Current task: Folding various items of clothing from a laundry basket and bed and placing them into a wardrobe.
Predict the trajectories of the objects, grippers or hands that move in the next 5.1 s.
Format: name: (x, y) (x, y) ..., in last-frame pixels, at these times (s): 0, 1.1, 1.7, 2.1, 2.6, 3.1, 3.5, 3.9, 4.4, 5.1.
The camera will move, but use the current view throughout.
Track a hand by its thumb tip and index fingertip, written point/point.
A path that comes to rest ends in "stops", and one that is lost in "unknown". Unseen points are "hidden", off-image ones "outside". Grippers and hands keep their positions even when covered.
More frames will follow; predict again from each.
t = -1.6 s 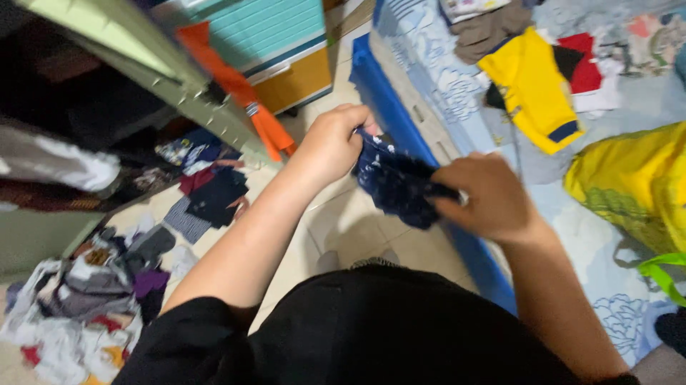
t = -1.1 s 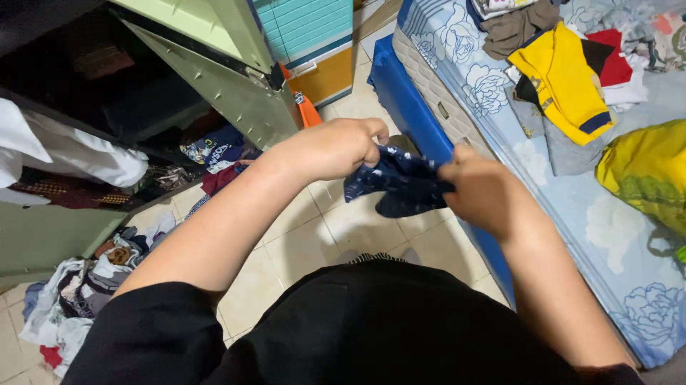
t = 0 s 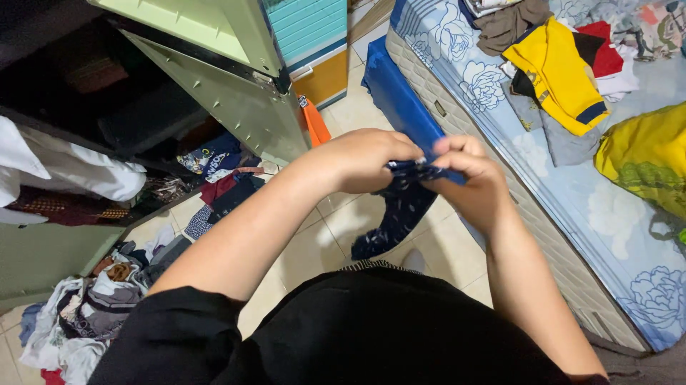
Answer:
navy patterned pants: (403, 203) (388, 165) (377, 168) (407, 172) (435, 200) (496, 135) (506, 135) (557, 156) (531, 130) (538, 136)
left hand: (384, 174)/(420, 162) (371, 118)/(402, 110) (278, 57)/(284, 47) (289, 87)/(288, 71) (327, 129)/(333, 116) (415, 86)/(416, 65) (438, 80)/(437, 77) (470, 114)/(471, 109) (502, 121)/(499, 113) (510, 134)/(521, 114)
right hand: (427, 183)/(433, 172) (401, 244)/(401, 238) (477, 257)/(500, 251) (535, 241)/(543, 221) (547, 265)/(551, 254) (565, 225)/(580, 223) (573, 186)/(597, 191) (625, 208)/(646, 214) (526, 157)/(547, 149) (543, 150)/(555, 151)

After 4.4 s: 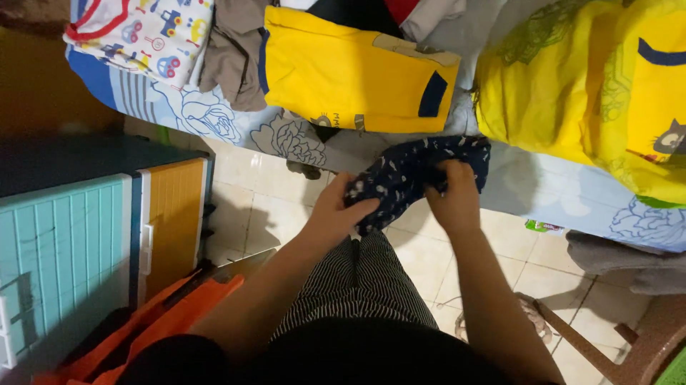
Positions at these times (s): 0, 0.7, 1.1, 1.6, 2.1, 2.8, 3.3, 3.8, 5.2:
navy patterned pants: (413, 171) (424, 163) (342, 119) (333, 110) hidden hidden hidden hidden hidden
yellow shirt with navy trim: (359, 75) (359, 75) (359, 75) (416, 114) (379, 125) (425, 169) (466, 179) (635, 139) (620, 102)
yellow bag with green handles: (590, 96) (590, 96) (590, 96) (590, 96) (590, 96) (590, 96) (590, 96) (590, 96) (583, 115)
left hand: (375, 204)/(368, 182) (395, 189)/(391, 159) (275, 118)/(273, 114) (297, 142)/(303, 133) (372, 179)/(373, 140) (422, 161)/(406, 145) (434, 185)/(450, 153) (653, 163)/(634, 102) (635, 163)/outside
right hand: (428, 188)/(442, 167) (440, 169)/(452, 157) (360, 130)/(370, 98) (346, 120)/(377, 90) (424, 112)/(383, 110) (448, 145)/(446, 145) (568, 233)/(503, 170) outside outside

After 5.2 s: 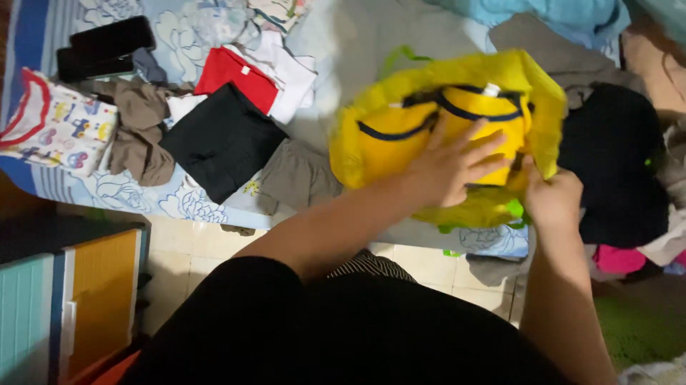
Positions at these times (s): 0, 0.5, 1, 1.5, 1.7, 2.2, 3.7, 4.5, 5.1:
yellow shirt with navy trim: (482, 128) (476, 154) (492, 177) (514, 193) (514, 193) (514, 193) (514, 193) hidden hidden
yellow bag with green handles: (448, 139) (442, 155) (452, 181) (515, 194) stops
folded black garment: (223, 142) (223, 142) (223, 142) (212, 152) (210, 156) (218, 173) (236, 161) stops
folded red shirt: (238, 78) (238, 78) (238, 78) (238, 78) (238, 78) (238, 78) (337, 236) (518, 174) (521, 169)
left hand: (462, 183)/(505, 155) (454, 198)/(479, 184) (435, 197)/(445, 181) (205, 167)/(149, 159) (198, 175)/(160, 165) (198, 196)/(190, 190) (314, 230)/(335, 218) (483, 184)/(484, 136) (482, 190)/(492, 140)
right hand: (531, 158)/(534, 171) (530, 178)/(535, 197) (526, 164)/(544, 174) (260, 177)/(260, 151) (252, 165)/(261, 123) (254, 151)/(270, 129) (361, 242)/(360, 193) (548, 178)/(573, 154) (477, 180)/(502, 135)

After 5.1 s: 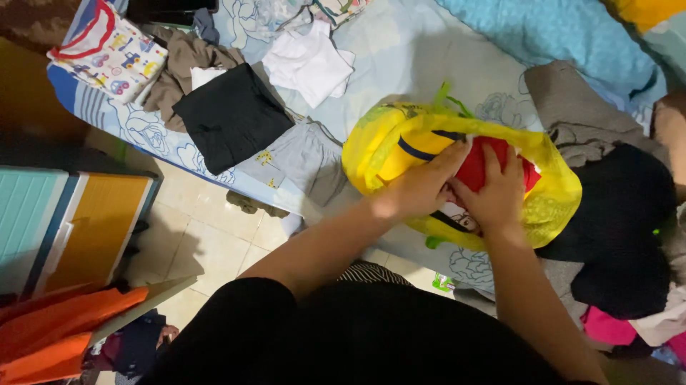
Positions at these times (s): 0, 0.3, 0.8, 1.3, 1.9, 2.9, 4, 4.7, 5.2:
yellow bag with green handles: (461, 176) (460, 174) (436, 168) (503, 173) (506, 182) (496, 227) stops
folded red shirt: (491, 176) (479, 177) (470, 171) (526, 185) (529, 189) (524, 241) stops
left hand: (451, 191)/(469, 143) (430, 249)/(455, 226) (464, 253)/(493, 210) (517, 243)/(560, 218) (531, 248)/(570, 202) (433, 309)/(460, 272) outside outside outside
right hand: (450, 181)/(483, 141) (489, 175)/(506, 152) (498, 186)/(502, 203) (635, 208)/(633, 218) (609, 219)/(594, 235) (447, 313)/(478, 276) outside outside outside

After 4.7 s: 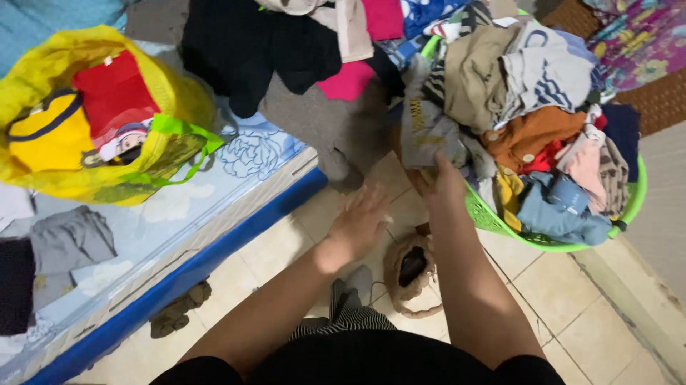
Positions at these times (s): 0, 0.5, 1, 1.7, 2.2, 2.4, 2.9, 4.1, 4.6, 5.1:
folded black garment: (15, 284) (15, 284) (15, 284) outside outside outside outside stops
grey leopard-print shorts: (429, 130) (295, 252) outside outside outside outside outside outside outside outside
plain grey shorts: (73, 238) (73, 238) (73, 238) (73, 238) (73, 238) (73, 238) (73, 238) outside outside outside
left hand: (384, 225)/(387, 195) (266, 229)/(296, 221) (74, 382)/(54, 348) outside outside outside outside outside outside outside
right hand: (439, 152)/(430, 150) (316, 273)/(309, 245) (128, 316)/(121, 323) (22, 377)/(16, 339) outside outside outside outside outside outside

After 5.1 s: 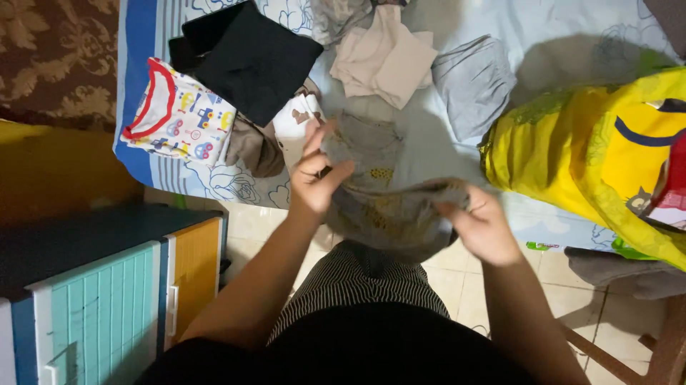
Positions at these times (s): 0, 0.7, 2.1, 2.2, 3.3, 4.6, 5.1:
grey leopard-print shorts: (397, 217) (388, 182) (425, 205) (425, 205) (425, 205) (415, 190) (369, 187)
grey leopard-print shirt: (367, 152) (367, 152) (293, 252) (307, 245) (317, 239) (313, 145) (324, 143)
left hand: (350, 164)/(334, 172) (345, 204)/(347, 195) (276, 231)/(299, 215) (294, 221)/(291, 202) (324, 200)/(355, 195) (309, 186)/(273, 171) (302, 185)/(297, 185)
right hand: (439, 211)/(429, 206) (453, 222)/(450, 217) (369, 216)/(353, 203) (361, 215)/(353, 204) (351, 218)/(356, 203) (442, 194)/(459, 191) (382, 191)/(379, 163)

